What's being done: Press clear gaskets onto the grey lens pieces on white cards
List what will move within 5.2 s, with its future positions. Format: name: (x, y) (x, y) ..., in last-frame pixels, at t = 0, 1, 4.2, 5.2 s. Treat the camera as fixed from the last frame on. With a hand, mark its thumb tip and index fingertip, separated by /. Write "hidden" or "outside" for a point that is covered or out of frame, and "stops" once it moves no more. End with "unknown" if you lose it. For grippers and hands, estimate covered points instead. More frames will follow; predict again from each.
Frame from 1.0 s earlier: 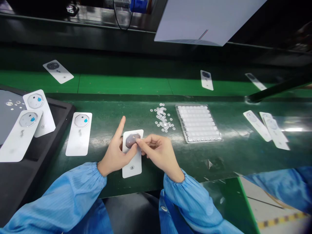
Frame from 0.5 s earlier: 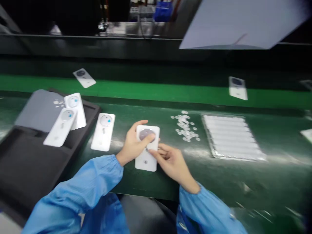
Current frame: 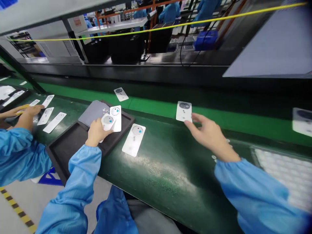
white card with grey lens piece: (173, 133) (160, 100) stops
white card with grey lens piece: (105, 126) (175, 170) outside outside
white card with grey lens piece: (303, 122) (303, 122) (235, 88) (198, 169)
left hand: (112, 131)/(102, 120) (187, 160)/(188, 151) (245, 99)/(236, 94) (201, 160)/(194, 149)

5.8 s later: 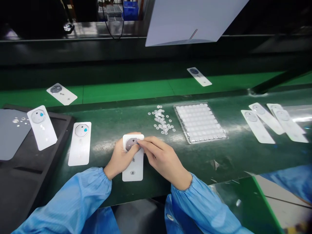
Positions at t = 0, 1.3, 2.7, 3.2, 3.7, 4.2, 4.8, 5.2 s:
white card with grey lens piece: (133, 157) (143, 156) (149, 160) (144, 160) (143, 158) (140, 160) (141, 159) (105, 103)
small clear ring gasket: hidden hidden (160, 158) (153, 157) (149, 151) (146, 150) (147, 148) hidden
left hand: (139, 145)/(140, 135) (140, 143)/(134, 129) (150, 158)/(152, 151) (153, 160)/(154, 154) (151, 159)/(139, 129) (150, 159)/(132, 126) (146, 150)/(131, 127) (106, 92)/(98, 84)
right hand: (144, 146)/(135, 142) (238, 183)/(233, 186) (162, 158)/(159, 163) (154, 159)/(153, 162) (151, 152)/(151, 156) (147, 151)/(148, 155) (147, 148)/(145, 151) (162, 143)/(149, 151)

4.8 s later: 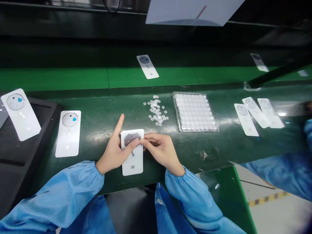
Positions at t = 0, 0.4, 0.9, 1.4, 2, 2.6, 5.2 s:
white card with grey lens piece: (133, 152) (87, 93) hidden hidden outside stops
white card with grey lens piece: (148, 66) (148, 66) (146, 57) (123, 66) (119, 144) (119, 151) (243, 122)
left hand: (139, 142)/(124, 117) (96, 75)/(86, 66) (153, 57)/(132, 29) (126, 59)/(117, 36) (126, 136)/(121, 127) (125, 141)/(123, 140) (181, 85)/(179, 76)
right hand: (139, 139)/(138, 142) (156, 135)/(142, 142) (165, 128)/(142, 136) (168, 125)/(143, 132) (125, 150)/(123, 163) (135, 149)/(124, 144) (192, 181)/(190, 186)

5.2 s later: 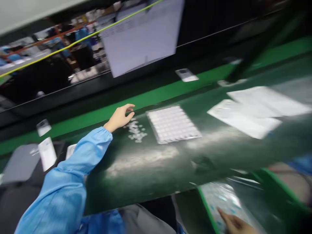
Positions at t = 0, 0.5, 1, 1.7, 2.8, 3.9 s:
white card with grey lens piece: (71, 151) (69, 161) (75, 162) (106, 177) (111, 178) (125, 170)
left hand: (137, 113)/(137, 107) (76, 160)/(66, 151) (81, 164)/(69, 151) (110, 171)/(111, 159) (107, 169)/(111, 157) (129, 153)/(124, 144)

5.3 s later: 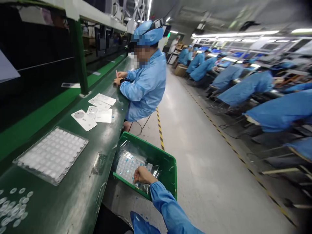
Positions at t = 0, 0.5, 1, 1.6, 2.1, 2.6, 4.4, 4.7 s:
right hand: (130, 178)/(135, 179) (136, 166)/(137, 166) (143, 187)/(142, 177) outside outside unknown

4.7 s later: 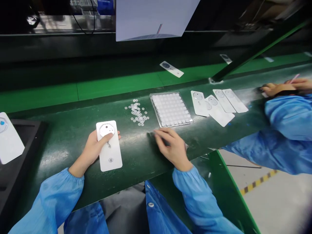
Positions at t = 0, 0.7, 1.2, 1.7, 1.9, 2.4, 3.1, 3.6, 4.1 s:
white card with grey lens piece: (109, 146) (109, 146) (112, 148) (113, 153) (116, 151) (112, 153) stops
small clear ring gasket: hidden hidden (139, 171) (122, 148) (124, 147) (120, 145) (115, 140) (115, 140) (112, 139)
left hand: (115, 133)/(114, 129) (114, 135)/(112, 127) (116, 140)/(117, 131) (122, 150)/(124, 145) (122, 149)/(124, 146) (119, 146)/(121, 145) (121, 148)/(100, 119) (121, 148)/(98, 119) (117, 146)/(93, 120)
right hand: (161, 136)/(155, 132) (144, 185)/(139, 177) (139, 167)/(139, 174) (121, 147)/(124, 153) (121, 147)/(123, 151) (120, 145)/(122, 149) (115, 140)/(119, 144) (114, 140)/(118, 143) (110, 140)/(116, 138)

